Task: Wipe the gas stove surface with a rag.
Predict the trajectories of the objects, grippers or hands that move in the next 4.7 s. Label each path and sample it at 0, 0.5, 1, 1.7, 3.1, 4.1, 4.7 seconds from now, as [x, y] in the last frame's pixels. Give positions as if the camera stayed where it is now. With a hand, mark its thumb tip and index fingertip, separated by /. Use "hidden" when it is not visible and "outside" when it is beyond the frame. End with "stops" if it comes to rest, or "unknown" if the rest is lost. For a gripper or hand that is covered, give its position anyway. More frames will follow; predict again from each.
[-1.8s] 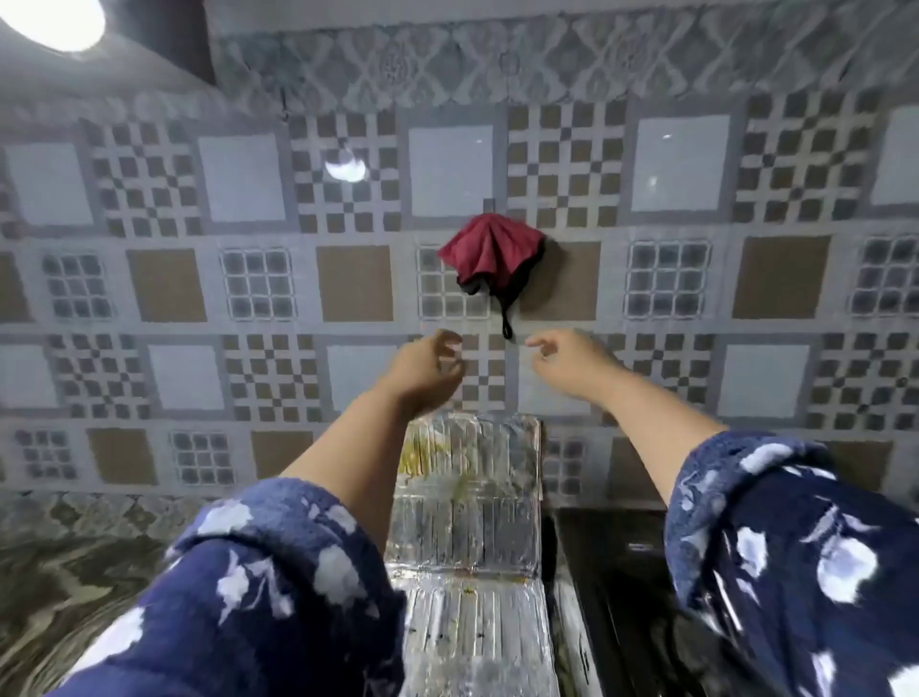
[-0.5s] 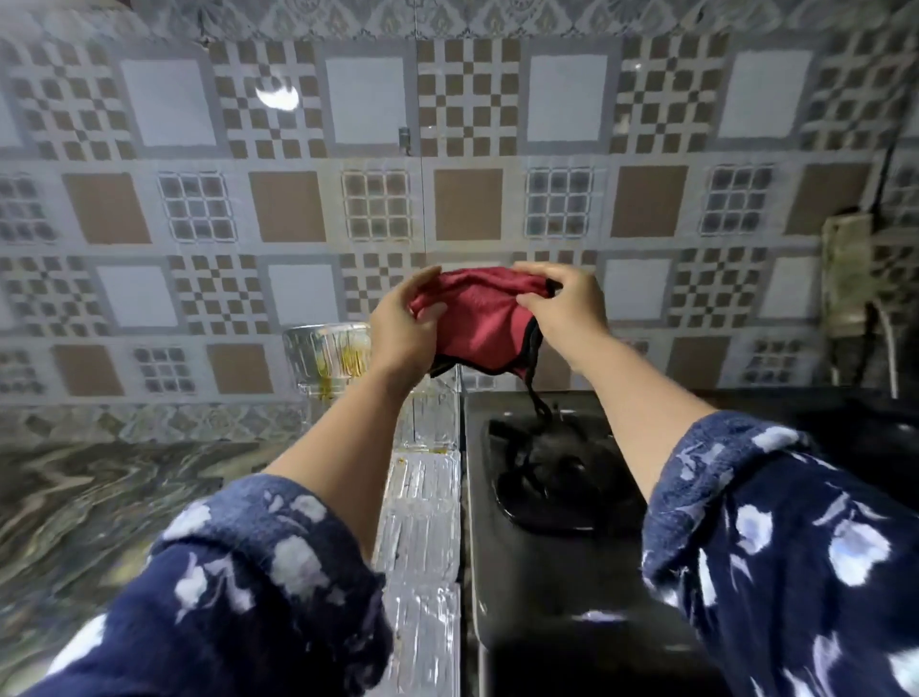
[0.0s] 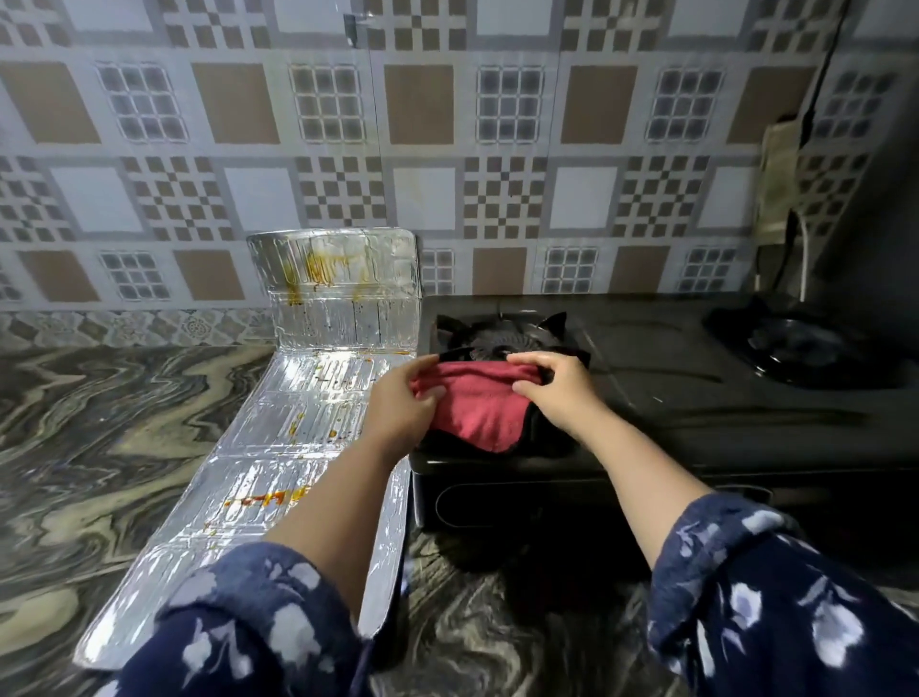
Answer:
red rag with black trim: [481, 402] [479, 416] [494, 424] [553, 440] [860, 442] [885, 433] [753, 399]
left hand: [440, 391]/[438, 359] [419, 409]/[422, 385] [421, 426]/[429, 394] [446, 437]/[452, 401] [755, 415]/[764, 405] [781, 401]/[787, 392] [662, 374]/[671, 366]
right hand: [513, 388]/[505, 360] [436, 434]/[423, 410] [441, 437]/[435, 401] [496, 433]/[499, 401] [802, 424]/[805, 398] [826, 415]/[832, 390] [692, 388]/[706, 363]

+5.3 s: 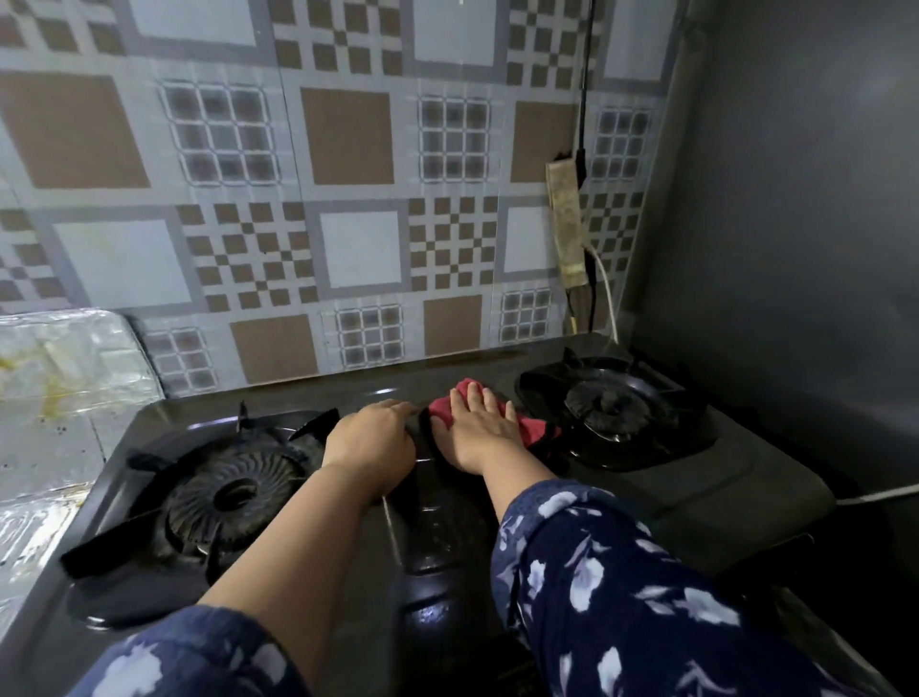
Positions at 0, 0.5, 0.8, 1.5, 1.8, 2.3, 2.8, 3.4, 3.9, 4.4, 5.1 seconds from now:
red rag with black trim: [482, 417] [473, 366] [457, 394] [444, 395] [460, 364] [514, 347] [522, 358] [543, 351] [436, 367] [414, 477] [408, 400]
left hand: [401, 429]/[418, 398] [406, 385]/[413, 359] [394, 400]/[403, 378] [393, 407]/[405, 374] [401, 378]/[407, 350] [422, 365]/[424, 337] [437, 356]/[441, 328] [442, 358]/[445, 332] [372, 390]/[374, 366] [332, 444]/[338, 408] [291, 421]/[286, 395]
right hand: [433, 416]/[458, 386] [443, 357]/[455, 342] [406, 397]/[406, 373] [425, 401]/[444, 370] [456, 362]/[478, 336] [480, 334]/[512, 323] [490, 358]/[500, 331] [513, 343]/[524, 330] [400, 382]/[396, 362] [377, 515]/[383, 449] [363, 427]/[376, 389]

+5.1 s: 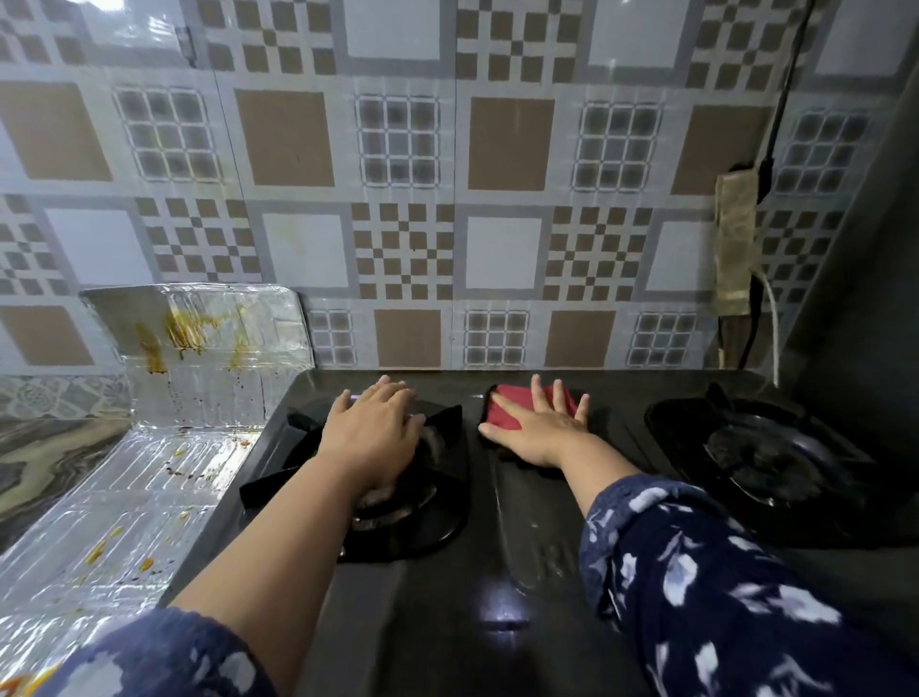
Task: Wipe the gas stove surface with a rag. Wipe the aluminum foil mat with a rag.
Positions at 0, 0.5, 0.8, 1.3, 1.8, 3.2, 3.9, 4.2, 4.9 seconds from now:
red rag with black trim: [527, 410] [464, 374] [422, 373] [366, 376] [295, 379] [514, 528] outside outside outside
aluminum foil mat: [151, 474] [151, 474] [151, 474] [151, 474] [151, 474] [151, 474] [151, 474] [151, 474] [238, 493]
left hand: [420, 409]/[416, 385] [395, 385]/[396, 369] [382, 389]/[372, 368] [317, 393]/[285, 417] [314, 399]/[280, 435] [403, 582]/[384, 521] outside outside outside
right hand: [480, 427]/[496, 392] [440, 396]/[431, 372] [397, 387]/[402, 362] [358, 396]/[343, 373] [282, 399]/[273, 387] [472, 563]/[478, 502] outside outside outside

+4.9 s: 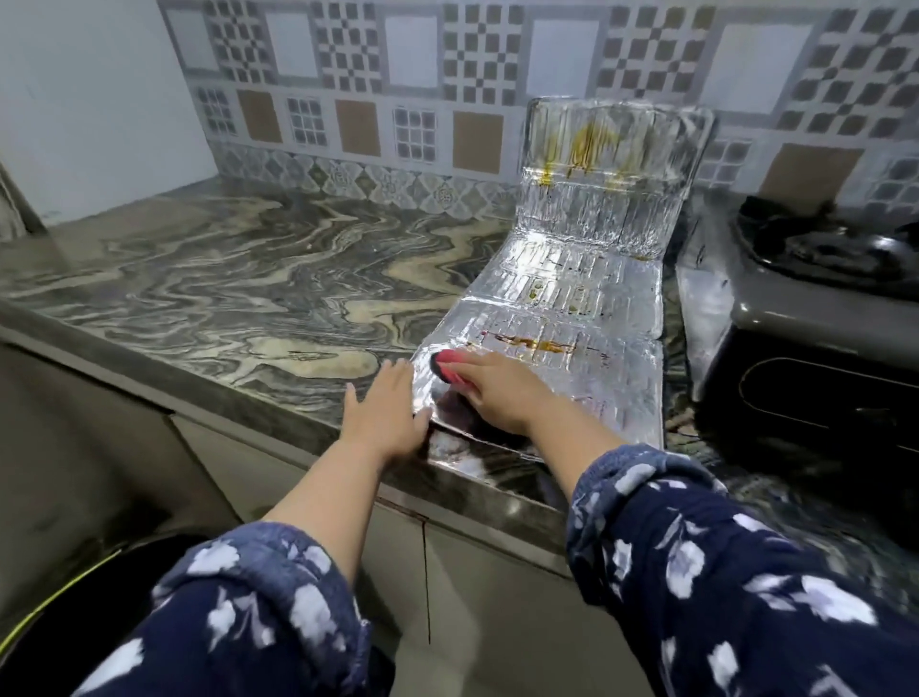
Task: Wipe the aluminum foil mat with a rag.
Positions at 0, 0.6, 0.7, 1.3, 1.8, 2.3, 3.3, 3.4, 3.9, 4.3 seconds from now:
red rag with black trim: [454, 368] [483, 343] [488, 330] [481, 355] [500, 381] [537, 334] [588, 364] [597, 350] [607, 322] [582, 355]
aluminum foil mat: [574, 302] [580, 312] [581, 310] [575, 314] [583, 312] [578, 331] [551, 336] [554, 343] [555, 344] [537, 367]
left hand: [427, 404]/[408, 358] [419, 404]/[411, 358] [420, 404]/[412, 358] [421, 401]/[411, 357] [434, 368]/[431, 325] [456, 351]/[450, 322] [456, 353]/[448, 325] [458, 353]/[448, 326] [457, 354]/[448, 330] [419, 381]/[413, 348]
right hand: [452, 384]/[437, 367] [449, 352]/[445, 330] [456, 337]/[454, 315] [443, 361]/[437, 339] [461, 402]/[448, 368] [503, 334]/[505, 313] [550, 373]/[548, 343] [558, 355]/[561, 329] [572, 318]/[575, 303] [544, 352]/[545, 331]

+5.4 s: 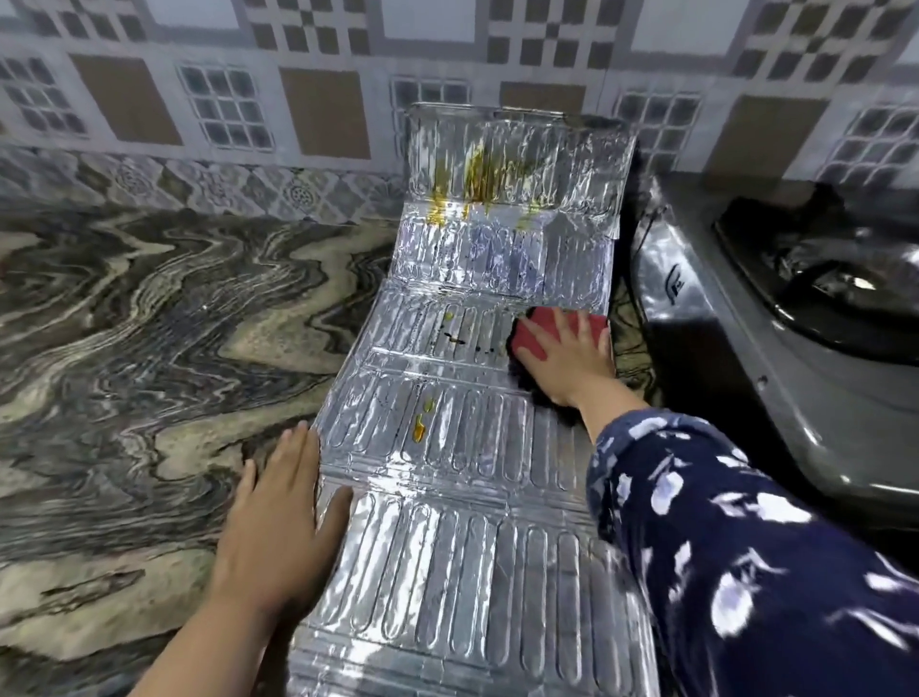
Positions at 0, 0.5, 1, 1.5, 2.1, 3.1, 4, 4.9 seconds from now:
red rag with black trim: [560, 342] [473, 392] [429, 485] [378, 453] [401, 388] [387, 362] [467, 398] [542, 305]
aluminum foil mat: [481, 417] [479, 440] [461, 493] [459, 461] [462, 442] [451, 422] [448, 480] [466, 442]
left hand: [344, 484]/[308, 421] [341, 488]/[308, 420] [302, 556]/[273, 466] [297, 504]/[258, 456] [291, 501]/[256, 450] [310, 415]/[309, 374] [280, 456]/[300, 399] [383, 409]/[363, 365]
right hand: [517, 345]/[526, 313] [443, 415]/[444, 361] [418, 540]/[382, 466] [339, 488]/[312, 443] [365, 397]/[347, 365] [360, 376]/[342, 342] [436, 416]/[428, 370] [513, 311]/[516, 284]

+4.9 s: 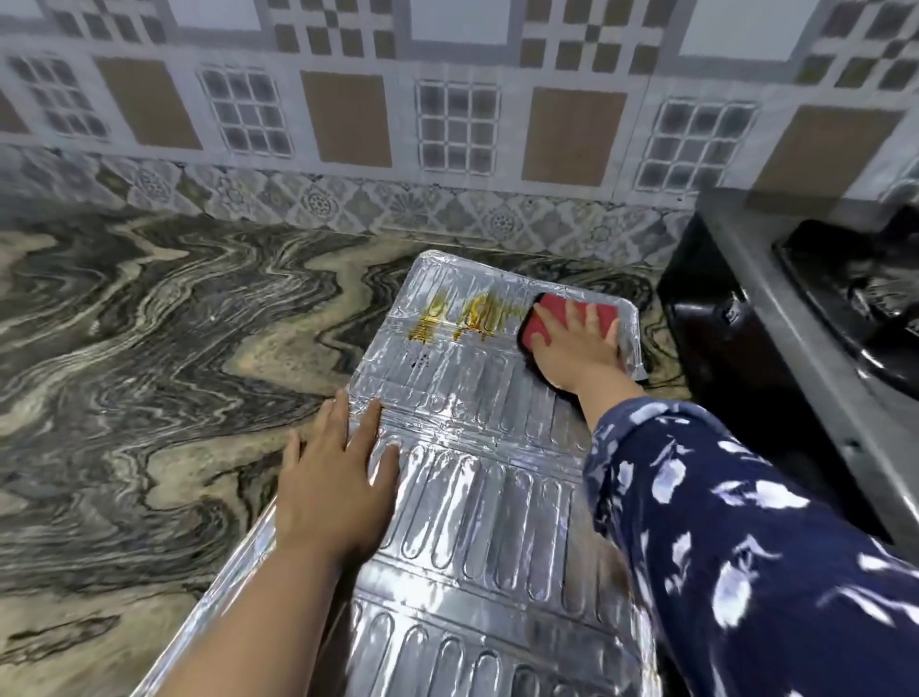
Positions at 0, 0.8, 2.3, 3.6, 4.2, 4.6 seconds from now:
red rag with black trim: [569, 328] [530, 399] [437, 358] [450, 384] [433, 299] [496, 305]
aluminum foil mat: [481, 481] [481, 496] [489, 429] [477, 453] [453, 421] [458, 431]
left hand: [391, 441]/[372, 389] [387, 429]/[369, 382] [376, 368]/[358, 331] [351, 398]/[337, 355] [349, 393]/[352, 350] [342, 397]/[349, 355]
right hand: [537, 334]/[541, 304] [484, 407]/[479, 368] [403, 380]/[382, 355] [403, 393]/[388, 361] [396, 301]/[392, 276] [460, 302]/[465, 275]

